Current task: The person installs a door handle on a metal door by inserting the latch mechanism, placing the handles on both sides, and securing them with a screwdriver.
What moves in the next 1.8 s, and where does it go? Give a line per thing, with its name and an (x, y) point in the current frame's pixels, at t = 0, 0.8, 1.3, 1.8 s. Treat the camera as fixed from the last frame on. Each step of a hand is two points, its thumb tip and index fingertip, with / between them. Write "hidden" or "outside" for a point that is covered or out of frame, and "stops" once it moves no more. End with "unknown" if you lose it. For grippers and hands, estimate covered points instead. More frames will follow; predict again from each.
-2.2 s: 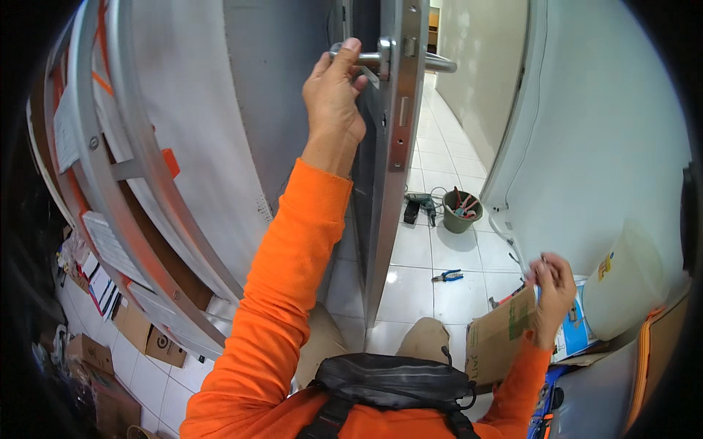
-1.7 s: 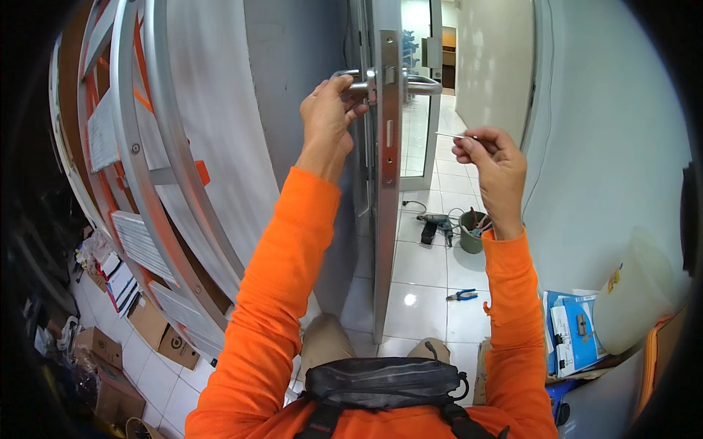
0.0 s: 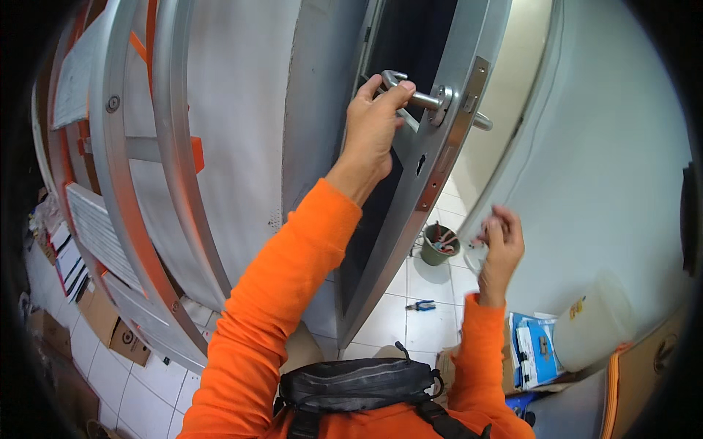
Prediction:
gray metal door with lever handles: (395, 181) hidden hidden (392, 214)
right hand: (493, 224)/(494, 214) outside outside outside

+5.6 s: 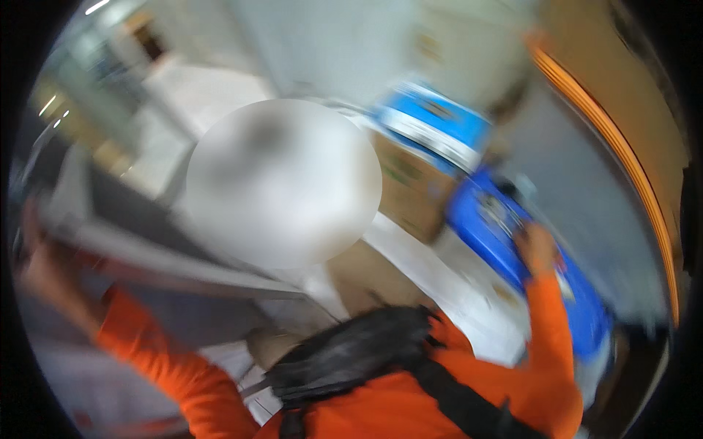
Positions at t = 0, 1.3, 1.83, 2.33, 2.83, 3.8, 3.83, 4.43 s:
gray metal door with lever handles: hidden (79, 255) (93, 234) (87, 220) (88, 224) (96, 221) stops
right hand: (523, 241)/(527, 240) (124, 228)/(108, 214) unknown

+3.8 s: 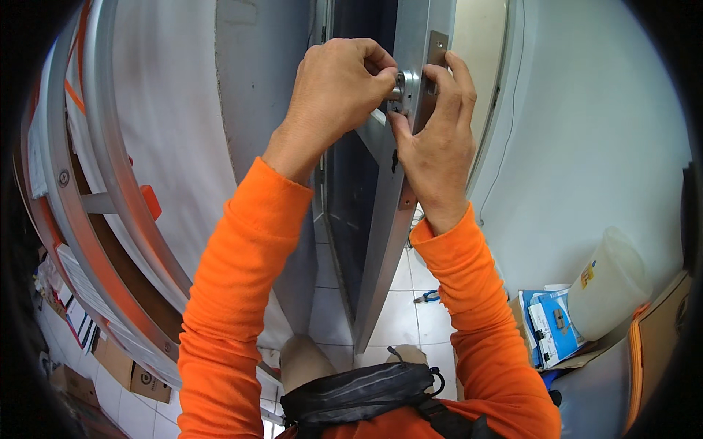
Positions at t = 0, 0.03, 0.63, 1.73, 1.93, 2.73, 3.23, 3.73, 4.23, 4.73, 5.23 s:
gray metal door with lever handles: (371, 181) (372, 181) (371, 184) (374, 186) (374, 182) (371, 177) (384, 174) (397, 168) (385, 173) stops
small silver screw: hidden hidden hidden hidden hidden (398, 78) (414, 71) (412, 63) (404, 81) (411, 78) (407, 72)
left hand: (389, 71)/(384, 68) (391, 71)/(386, 68) (394, 77)/(389, 74) (385, 72)/(377, 74) (388, 70)/(384, 73) (387, 74)/(387, 77) (408, 69)/(407, 75) (403, 58)/(407, 66) (395, 75)/(393, 75) (399, 77)/(393, 75) (399, 67)/(393, 62)
right hand: (398, 113)/(431, 68) (398, 113)/(432, 69) (396, 114)/(432, 68) (394, 114)/(430, 69) (390, 111)/(441, 62) (428, 86)/(450, 75) (435, 115)/(481, 87) (418, 125)/(462, 78) stops

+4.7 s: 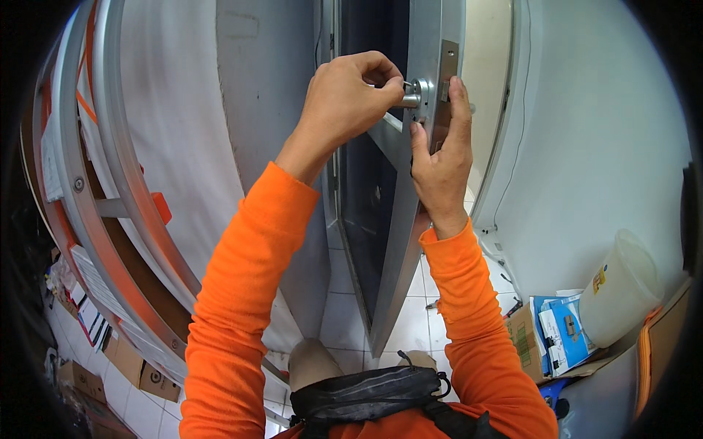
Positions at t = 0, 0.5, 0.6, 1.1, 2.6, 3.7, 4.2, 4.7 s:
gray metal door with lever handles: (384, 181) (385, 182) (387, 179) (395, 201) (403, 200) (387, 179) (399, 206) (400, 200)
small silver screw: (408, 83) (402, 78) (413, 59) hidden (436, 56) (432, 43) (446, 52) (445, 51)
left hand: (395, 83)/(390, 82) (393, 74)/(389, 69) (404, 61)/(401, 54) (433, 48)/(429, 38) (432, 56)/(432, 44) (435, 67)/(418, 8) (454, 101)/(421, 37) (447, 93)/(412, 41)
right hand: (418, 128)/(456, 81) (414, 126)/(452, 80) (413, 126)/(452, 80) (401, 126)/(442, 80) (404, 131)/(444, 86) (442, 55)/(447, 42) (452, 57)/(456, 47) (455, 56)/(458, 47)

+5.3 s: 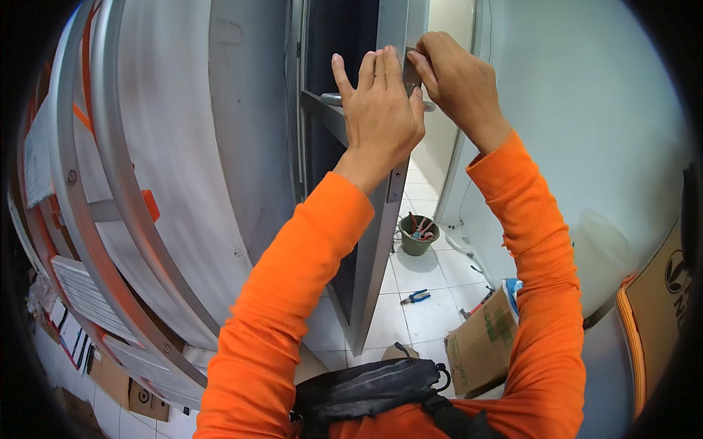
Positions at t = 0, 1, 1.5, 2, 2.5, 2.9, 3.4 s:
gray metal door with lever handles: (373, 203) hidden hidden (366, 189) stops
orange and black screwdriver handle: hidden (555, 425) (547, 428) (562, 413) (439, 336) (442, 330) (459, 309)
metal screwdriver shaft: hidden (551, 399) (545, 406) (551, 397) (419, 283) (416, 289) (411, 297)
right hand: (414, 56)/(423, 53) (572, 397)/(574, 394) (551, 428)/(554, 424) (558, 412)/(564, 404) (443, 320)/(424, 311) (433, 333)/(427, 312) (450, 317)/(436, 298)

